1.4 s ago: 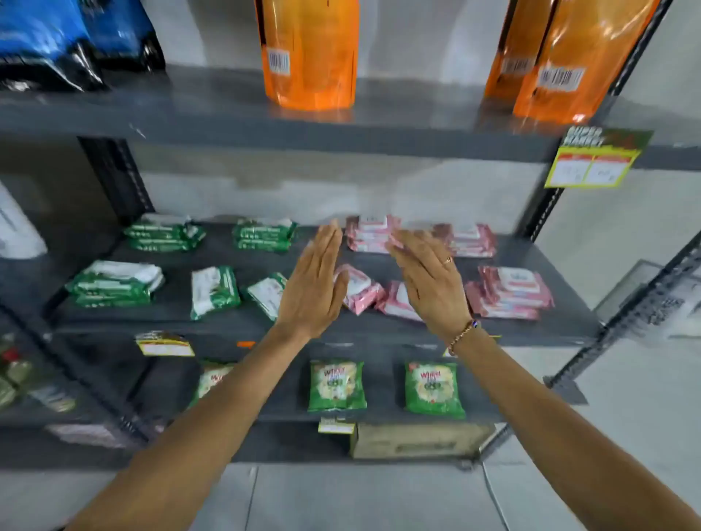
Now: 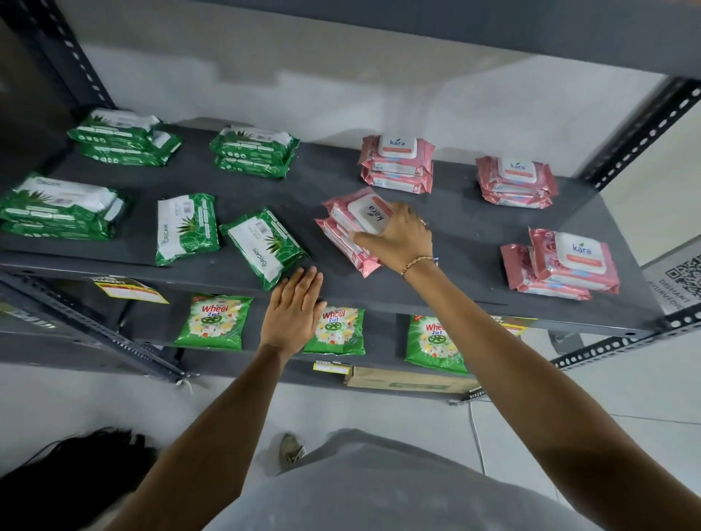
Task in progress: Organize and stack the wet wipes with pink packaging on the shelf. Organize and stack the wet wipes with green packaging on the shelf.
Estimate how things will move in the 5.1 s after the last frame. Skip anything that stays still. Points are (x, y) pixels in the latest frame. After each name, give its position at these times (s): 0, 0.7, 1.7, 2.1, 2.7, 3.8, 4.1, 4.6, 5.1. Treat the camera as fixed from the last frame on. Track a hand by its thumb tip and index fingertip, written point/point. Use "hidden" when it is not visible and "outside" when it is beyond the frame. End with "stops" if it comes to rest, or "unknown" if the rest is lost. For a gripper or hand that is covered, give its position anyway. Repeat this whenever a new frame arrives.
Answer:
pink Kara wet wipes pack: (365, 216) (381, 218) (397, 237) (403, 235) (395, 237) stops
pink wet wipes packs: (348, 245) (368, 252) (394, 267) (400, 266) (388, 266) stops
green wet wipes pack: (264, 247) (264, 247) (264, 247) (264, 247) (253, 247) (184, 209) (207, 205) (211, 205) (225, 216)
green wet wipes pack: (186, 227) (186, 227) (186, 227) (186, 227) (186, 227) (186, 227) (212, 243) (231, 233) (235, 246)
left hand: (320, 294)/(312, 272) (369, 207)/(366, 235) (386, 223)/(384, 241) (394, 217)/(394, 239) (149, 281)/(144, 260) (132, 254)/(144, 260) (177, 207)/(182, 219) (181, 205)/(172, 218) (196, 207)/(192, 212)
right hand: (354, 235)/(386, 218) (370, 230)/(387, 247) (418, 245)/(418, 257) (426, 241)/(426, 253) (255, 252)/(264, 228) (136, 213)/(194, 192) (181, 220)/(221, 202) (215, 201)/(246, 216) (230, 220)/(261, 235)

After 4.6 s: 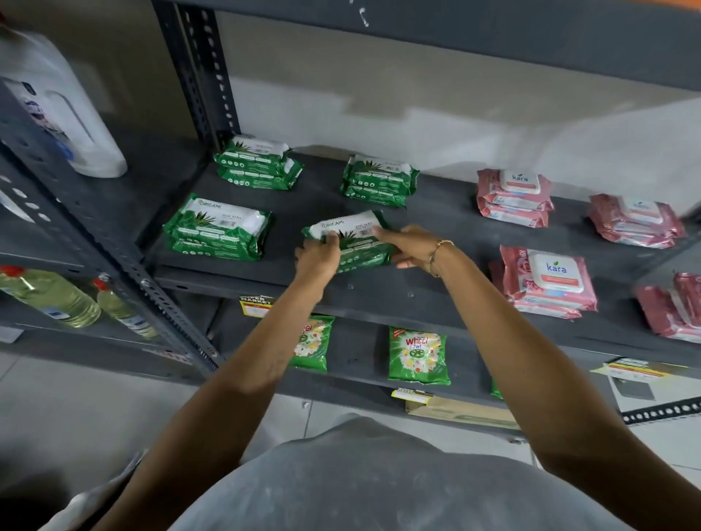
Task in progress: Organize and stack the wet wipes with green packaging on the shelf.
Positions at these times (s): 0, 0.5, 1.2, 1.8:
green wet wipes pack: (348, 231) (363, 242) (371, 252) (371, 252)
green wet wipes pack: (357, 258) (360, 271) (366, 278) (366, 278)
left hand: (332, 231)/(310, 242) (348, 234)/(330, 237) (363, 209)/(345, 193) (388, 233)/(366, 210)
right hand: (368, 230)/(380, 244) (382, 249)/(393, 263) (486, 222)/(487, 227) (539, 263)/(540, 244)

